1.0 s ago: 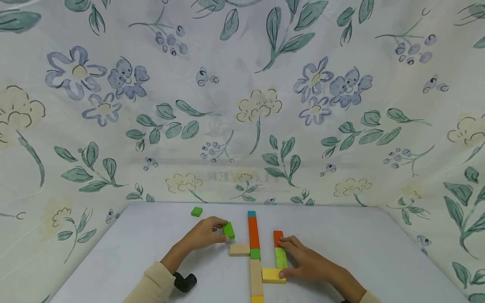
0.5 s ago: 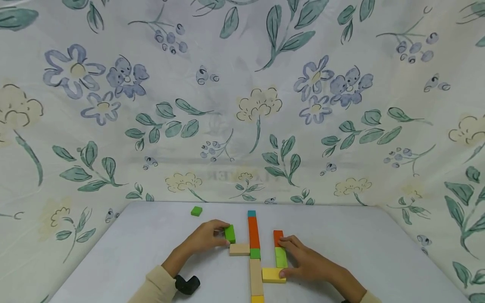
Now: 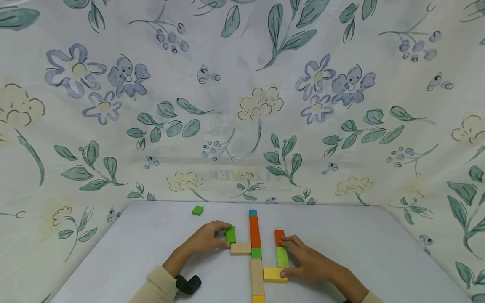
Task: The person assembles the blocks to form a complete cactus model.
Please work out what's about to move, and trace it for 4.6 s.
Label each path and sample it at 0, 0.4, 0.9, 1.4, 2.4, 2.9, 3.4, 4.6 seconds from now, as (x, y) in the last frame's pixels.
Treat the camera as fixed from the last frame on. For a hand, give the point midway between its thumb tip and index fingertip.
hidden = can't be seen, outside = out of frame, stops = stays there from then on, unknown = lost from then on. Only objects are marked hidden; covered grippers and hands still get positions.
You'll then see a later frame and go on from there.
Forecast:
left hand: (226, 237) (227, 237) (227, 237) (226, 237) (188, 207) (191, 209) (192, 210) (193, 213)

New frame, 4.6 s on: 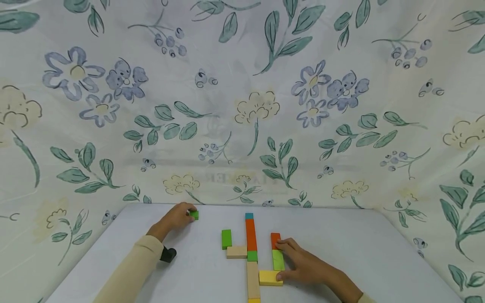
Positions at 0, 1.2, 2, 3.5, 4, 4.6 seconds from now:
small green square block: (194, 215) (218, 212) (226, 221) (226, 227) stops
left hand: (190, 216) (215, 214) (222, 222) (223, 227) stops

